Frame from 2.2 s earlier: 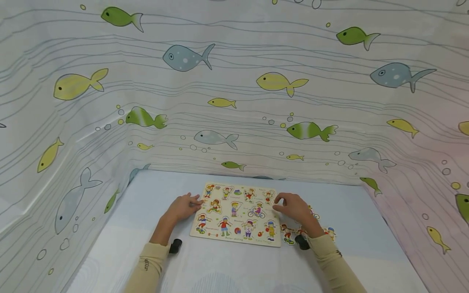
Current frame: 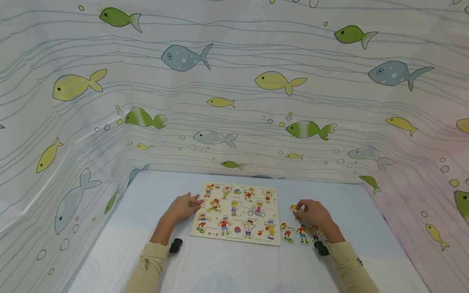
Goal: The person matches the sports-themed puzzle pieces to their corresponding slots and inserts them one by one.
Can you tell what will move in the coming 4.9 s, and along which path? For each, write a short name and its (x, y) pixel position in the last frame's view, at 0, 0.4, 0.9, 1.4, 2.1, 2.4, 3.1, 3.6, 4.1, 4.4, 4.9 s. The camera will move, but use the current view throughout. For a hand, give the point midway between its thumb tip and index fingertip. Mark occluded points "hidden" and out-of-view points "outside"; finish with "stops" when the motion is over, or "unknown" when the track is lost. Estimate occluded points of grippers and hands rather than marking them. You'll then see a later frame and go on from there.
blond child puzzle piece: (295, 212) (292, 208) (281, 206) (267, 203) (252, 203) (246, 203) (237, 205) (236, 207) stops
right hand: (292, 214) (288, 210) (277, 208) (263, 207) (249, 206) (242, 205) (233, 207) stops

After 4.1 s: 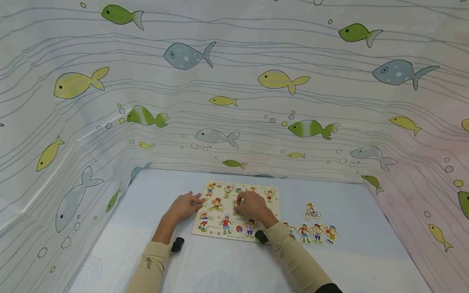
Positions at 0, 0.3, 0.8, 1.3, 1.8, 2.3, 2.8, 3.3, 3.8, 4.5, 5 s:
right hand: (232, 209) (232, 209) (233, 208) (241, 206) (250, 205) (261, 205) (271, 206) (278, 206) (287, 206) (295, 208) (300, 209)

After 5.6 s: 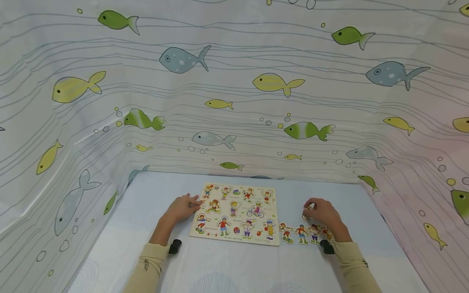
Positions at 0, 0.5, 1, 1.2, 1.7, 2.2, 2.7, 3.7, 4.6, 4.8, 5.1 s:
cyclist puzzle piece: (309, 212) (309, 212) (309, 212) (308, 212) (304, 209) (296, 207) (288, 207) (274, 204) (262, 205) (260, 206) (256, 206)
right hand: (301, 211) (305, 214) (305, 213) (305, 214) (301, 210) (294, 208) (286, 208) (271, 207) (259, 207) (256, 207) (253, 207)

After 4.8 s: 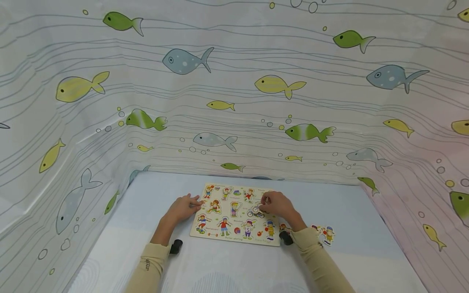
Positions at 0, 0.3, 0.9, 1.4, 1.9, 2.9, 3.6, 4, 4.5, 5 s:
right hand: (257, 207) (254, 208) (252, 210) (252, 211) (252, 212) (256, 210) (262, 215) (267, 219) (274, 225) (278, 230)

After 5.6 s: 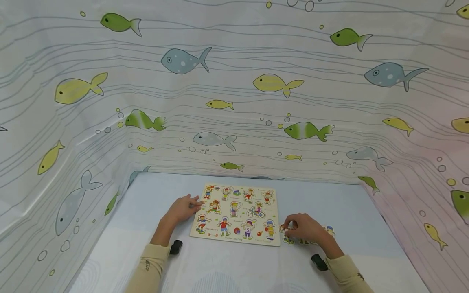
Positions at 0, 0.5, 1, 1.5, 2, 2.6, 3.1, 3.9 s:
skateboarder puzzle piece: (287, 234) (286, 233) (286, 233) (285, 231) (276, 229) (263, 227) stops
right hand: (281, 233) (281, 233) (281, 232) (280, 229) (272, 226) (257, 224) (252, 224) (258, 228)

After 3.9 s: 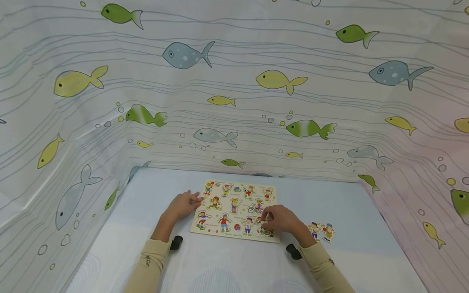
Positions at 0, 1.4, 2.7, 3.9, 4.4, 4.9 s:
skateboarder puzzle piece: (263, 225) (246, 220) (222, 217) (204, 218) stops
right hand: (258, 225) (240, 218) (215, 217) (198, 218) stops

